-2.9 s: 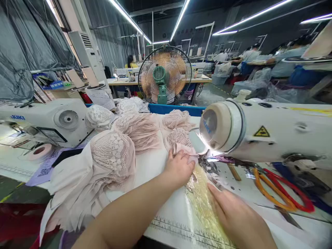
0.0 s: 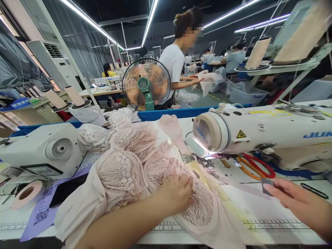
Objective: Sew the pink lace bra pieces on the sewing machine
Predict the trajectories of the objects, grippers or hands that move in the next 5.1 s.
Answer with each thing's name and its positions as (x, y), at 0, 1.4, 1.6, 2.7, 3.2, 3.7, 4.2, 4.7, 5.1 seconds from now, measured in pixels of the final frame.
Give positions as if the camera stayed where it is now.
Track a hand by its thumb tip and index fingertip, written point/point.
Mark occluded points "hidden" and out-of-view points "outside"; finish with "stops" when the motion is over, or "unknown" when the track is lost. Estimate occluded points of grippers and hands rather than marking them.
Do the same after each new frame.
small flat grey metal blade: (267, 187) (182, 169) (181, 170) (180, 171) (185, 173) (198, 182) (188, 178) (187, 180) (195, 181)
right hand: (250, 185)/(254, 193) (185, 170)/(186, 177) (184, 171)/(185, 177) (186, 173)/(186, 178) (190, 174)/(190, 181) (204, 184)/(204, 191) (193, 178)/(192, 183) (195, 182)/(191, 185) (205, 184)/(197, 184)

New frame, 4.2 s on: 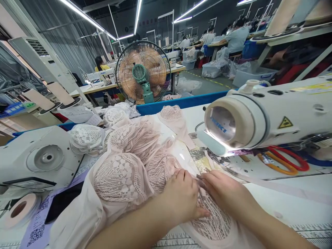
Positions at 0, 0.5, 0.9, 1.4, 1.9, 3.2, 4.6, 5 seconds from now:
small flat grey metal blade: (200, 178) (199, 180) (208, 181) (217, 187) (201, 172) (196, 176) (205, 178) (199, 178)
left hand: (214, 215)/(195, 179) (215, 223)/(201, 182) unknown
right hand: (207, 180)/(206, 185) (209, 184)/(204, 187) (223, 186)/(212, 186) (230, 192)/(225, 199) (210, 176)/(204, 177) (207, 178)/(203, 180) (216, 181)/(215, 187) (212, 181)/(209, 185)

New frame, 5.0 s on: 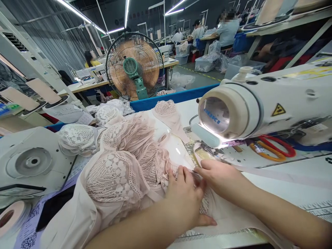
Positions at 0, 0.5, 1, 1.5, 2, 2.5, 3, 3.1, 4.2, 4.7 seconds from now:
pink lace bra piece: (190, 190) (191, 190) (191, 190) (191, 190) (191, 189) (192, 192) (200, 189) (199, 188) (200, 180) (205, 185)
small flat grey metal blade: (195, 171) (200, 171) (204, 171) (206, 166) (206, 166) (261, 163) (298, 163) (304, 166) stops
right hand: (207, 173)/(205, 177) (211, 172)/(207, 176) (213, 172)/(208, 174) (214, 172)/(211, 176) (215, 172)/(211, 177) (264, 165)/(257, 162) (312, 158)/(291, 160) (315, 162)/(296, 163) (223, 174)/(223, 176) (227, 171)/(223, 180)

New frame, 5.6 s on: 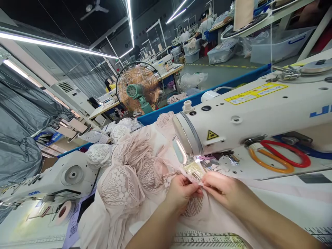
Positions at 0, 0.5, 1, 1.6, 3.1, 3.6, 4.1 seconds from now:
pink lace bra piece: (185, 194) (185, 194) (185, 194) (183, 193) (184, 225) (179, 201) (194, 240)
left hand: (203, 183)/(200, 183) (202, 185)/(199, 188) (202, 186)/(200, 189) (204, 190)/(201, 191) (206, 241)/(202, 246) (112, 137)/(115, 138) (234, 235)/(229, 199)
right hand: (207, 182)/(207, 191) (206, 182)/(207, 191) (214, 177)/(216, 183) (222, 179)/(230, 197) unknown

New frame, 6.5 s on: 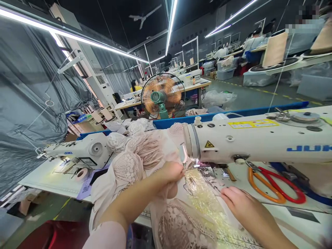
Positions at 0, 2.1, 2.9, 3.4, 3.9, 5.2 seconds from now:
pink lace bra piece: (171, 201) (186, 204) (185, 203) (185, 202) stops
wooden-handled awl: (230, 174) (230, 174) (230, 174) (230, 174) (244, 191) (213, 199)
pink elastic strip: (220, 192) (237, 213) (233, 211) (231, 209) (231, 209) (204, 182)
left hand: (183, 176)/(180, 173) (194, 173)/(199, 167) (194, 174)/(199, 169) (194, 168)/(195, 167) (190, 175)/(197, 171) (193, 171)/(196, 170)
right hand: (222, 192)/(221, 199) (249, 223)/(253, 220) unknown

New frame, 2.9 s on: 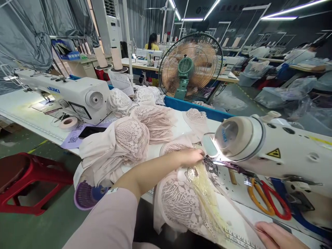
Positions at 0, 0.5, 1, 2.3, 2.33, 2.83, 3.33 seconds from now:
wooden-handled awl: (232, 176) (232, 176) (244, 193) (212, 190) (213, 190) (218, 194) (217, 194)
pink elastic strip: (234, 209) (233, 207) (233, 207) (211, 175) (211, 175) (212, 178) (212, 178)

